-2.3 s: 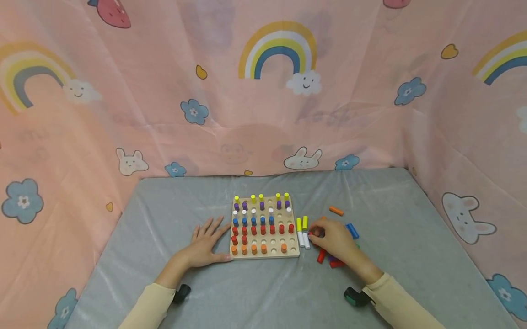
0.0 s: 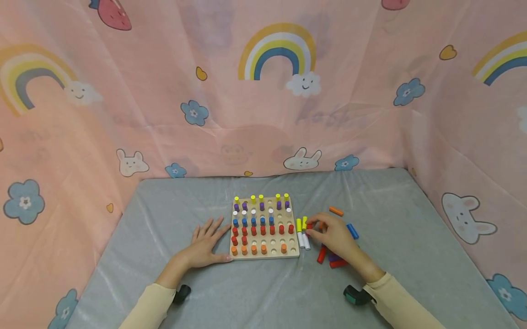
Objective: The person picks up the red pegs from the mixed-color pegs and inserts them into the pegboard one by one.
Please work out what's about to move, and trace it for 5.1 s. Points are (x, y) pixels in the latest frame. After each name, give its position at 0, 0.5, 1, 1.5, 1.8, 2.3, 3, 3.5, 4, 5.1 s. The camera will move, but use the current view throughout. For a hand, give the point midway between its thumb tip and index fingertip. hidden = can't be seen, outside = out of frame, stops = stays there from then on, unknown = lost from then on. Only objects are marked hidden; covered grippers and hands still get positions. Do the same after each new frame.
red peg: (310, 226) (301, 225) (293, 225) (284, 225) (280, 225) (271, 226) (265, 226) (258, 230) (256, 233) (254, 237)
right hand: (313, 227) (304, 227) (295, 227) (286, 226) (282, 227) (274, 229) (268, 227) (262, 231) (259, 234) (258, 238)

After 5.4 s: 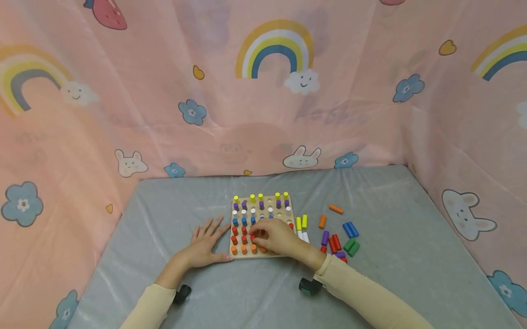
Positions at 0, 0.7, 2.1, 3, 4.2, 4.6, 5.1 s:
right hand: (258, 237) (261, 235) (291, 229) (318, 233) (342, 233) (339, 234) (334, 234)

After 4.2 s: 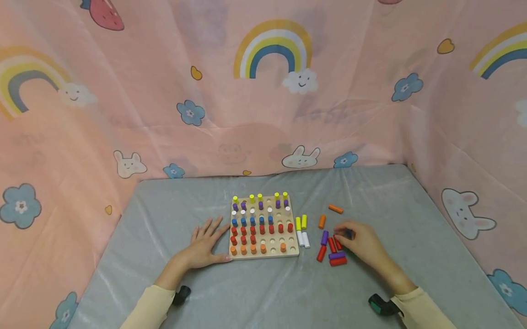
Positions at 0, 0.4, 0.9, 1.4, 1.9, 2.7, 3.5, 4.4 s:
red peg: (337, 241) (335, 240) (332, 235) (331, 231) (332, 228) (332, 231) (323, 226) (308, 225)
right hand: (341, 233) (339, 234) (334, 234) (333, 232) (334, 228) (335, 233) (326, 228) (311, 226)

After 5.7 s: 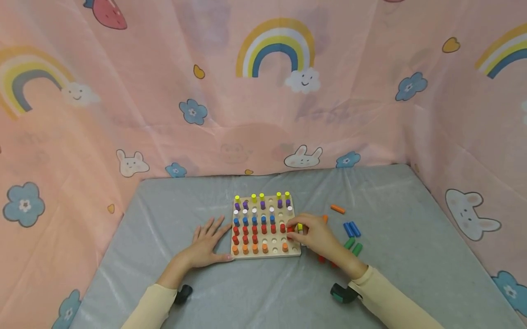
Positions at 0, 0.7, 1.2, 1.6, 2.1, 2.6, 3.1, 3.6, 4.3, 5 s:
red peg: (291, 228) (281, 229) (276, 229) (272, 230) (268, 233) (267, 234) stops
right hand: (293, 231) (283, 230) (278, 231) (275, 232) (271, 235) stops

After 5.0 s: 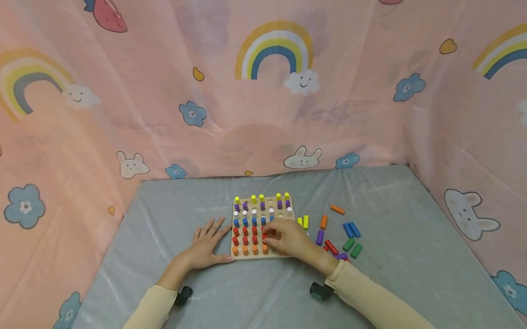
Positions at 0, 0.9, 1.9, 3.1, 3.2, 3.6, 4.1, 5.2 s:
red peg: (331, 247) (331, 247) hidden (330, 245) (330, 245) (329, 242) (329, 239) (321, 229)
right hand: (270, 237) (284, 233) (316, 236) (332, 241) (332, 241) (331, 242) (331, 240) (323, 231)

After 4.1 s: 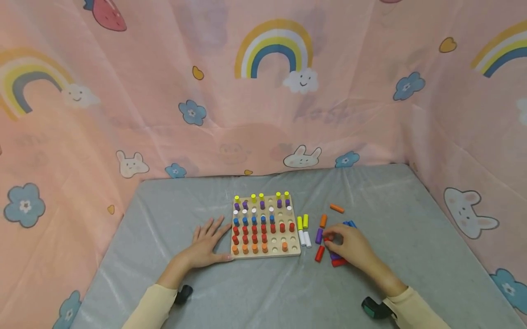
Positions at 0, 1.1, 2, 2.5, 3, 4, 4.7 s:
red peg: (329, 238) (321, 228) (305, 227) (295, 226) (288, 227) (277, 229) (274, 233)
right hand: (330, 239) (323, 230) (307, 228) (298, 228) (291, 229) (280, 230) (278, 233)

